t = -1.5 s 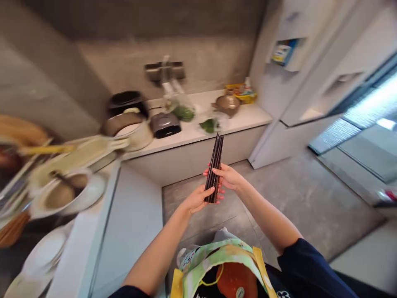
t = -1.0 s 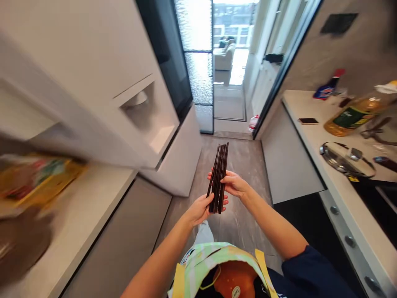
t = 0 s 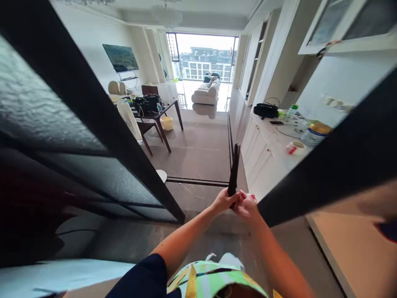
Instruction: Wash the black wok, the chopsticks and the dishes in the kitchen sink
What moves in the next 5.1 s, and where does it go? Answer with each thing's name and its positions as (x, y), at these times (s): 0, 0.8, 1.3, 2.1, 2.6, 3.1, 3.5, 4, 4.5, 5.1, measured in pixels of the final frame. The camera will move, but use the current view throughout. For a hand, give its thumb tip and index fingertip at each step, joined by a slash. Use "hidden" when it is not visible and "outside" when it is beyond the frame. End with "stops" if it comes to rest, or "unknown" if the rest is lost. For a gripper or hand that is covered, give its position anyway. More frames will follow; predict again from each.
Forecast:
bunch of dark chopsticks: (234, 175) (201, 101) (200, 88) (176, 79) (154, 81) (135, 79) (114, 85) (97, 92) (98, 88) (129, 83)
wide white bowl: hidden hidden hidden (99, 100) (99, 100) (99, 100) (96, 98) (95, 100) (94, 102) (124, 94)
handful of dark red plums: hidden hidden hidden hidden (106, 95) (106, 95) (99, 93) (97, 94) (95, 96) (125, 89)
left hand: (245, 195)/(239, 202) (203, 100)/(203, 106) (200, 88)/(201, 91) (178, 80)/(179, 82) (156, 80)/(157, 83) (137, 79)/(139, 81) (116, 83)/(119, 86) (99, 91)/(101, 92) (101, 87)/(103, 89) (130, 83)/(131, 84)

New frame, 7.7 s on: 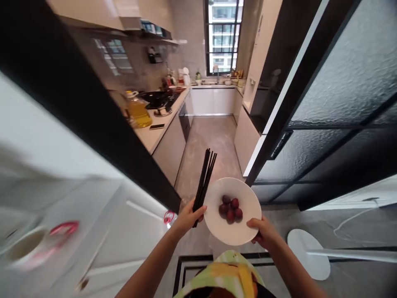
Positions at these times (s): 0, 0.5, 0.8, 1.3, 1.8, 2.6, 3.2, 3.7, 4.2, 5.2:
bunch of dark chopsticks: (204, 186) (184, 113) (196, 94) (196, 83) (198, 75) (193, 77) (192, 74) (204, 77) (208, 82) (212, 87)
wide white bowl: (232, 211) (209, 120) (211, 103) (212, 87) (207, 77) (192, 73) (197, 73) (211, 83) stops
handful of dark red plums: (230, 209) (210, 128) (212, 110) (213, 93) (208, 82) (193, 77) (190, 79) (190, 79) (190, 79) hidden
left hand: (205, 205)/(202, 207) (188, 115)/(187, 120) (197, 95)/(195, 99) (199, 84)/(198, 87) (199, 75)/(198, 78) (194, 76)/(194, 78) (194, 74)/(194, 76) (205, 77)/(205, 79) (208, 81)/(207, 83) (211, 87)/(211, 88)
right hand: (246, 222)/(244, 220) (212, 117)/(212, 118) unknown

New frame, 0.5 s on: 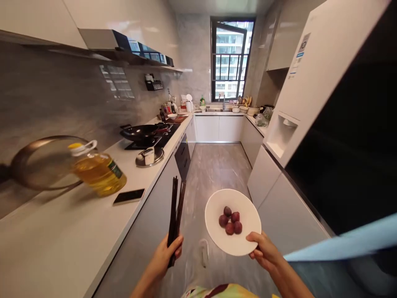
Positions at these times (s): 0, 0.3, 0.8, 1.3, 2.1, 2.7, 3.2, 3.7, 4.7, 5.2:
bunch of dark chopsticks: (176, 219) (201, 144) (200, 118) (202, 105) (196, 105) (195, 102) (208, 105) (212, 110) (216, 114) hidden
wide white bowl: (233, 222) (225, 157) (221, 122) (212, 107) (195, 101) (200, 101) (216, 111) stops
handful of dark red plums: (230, 221) (225, 163) (222, 128) (213, 112) (196, 105) (192, 107) stops
left hand: (184, 235)/(182, 240) (202, 148)/(200, 153) (204, 119)/(202, 123) (203, 105)/(202, 108) (197, 105)/(197, 107) (197, 102)/(197, 104) (210, 105)/(209, 107) (212, 109)/(211, 111) (216, 115)/(215, 115) unknown

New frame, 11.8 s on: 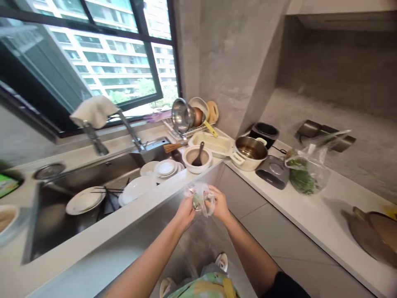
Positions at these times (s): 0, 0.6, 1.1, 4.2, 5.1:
bunch of dark chopsticks: (110, 193) (110, 193) (110, 193) (103, 184) (94, 200)
clear plastic bag with green leaf scraps: (200, 199) (15, 220) outside outside outside
left hand: (190, 193)/(193, 193) (42, 222)/(34, 212) outside (121, 186)/(124, 187) (113, 206)/(110, 207)
right hand: (204, 201)/(202, 196) (53, 235)/(34, 227) outside (157, 158)/(159, 157) (128, 178)/(131, 177)

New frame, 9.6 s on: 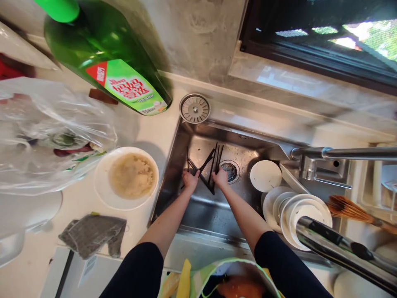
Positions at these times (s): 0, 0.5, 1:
left hand: (197, 171)/(190, 170) (200, 166)/(201, 168) (214, 171)/(212, 167)

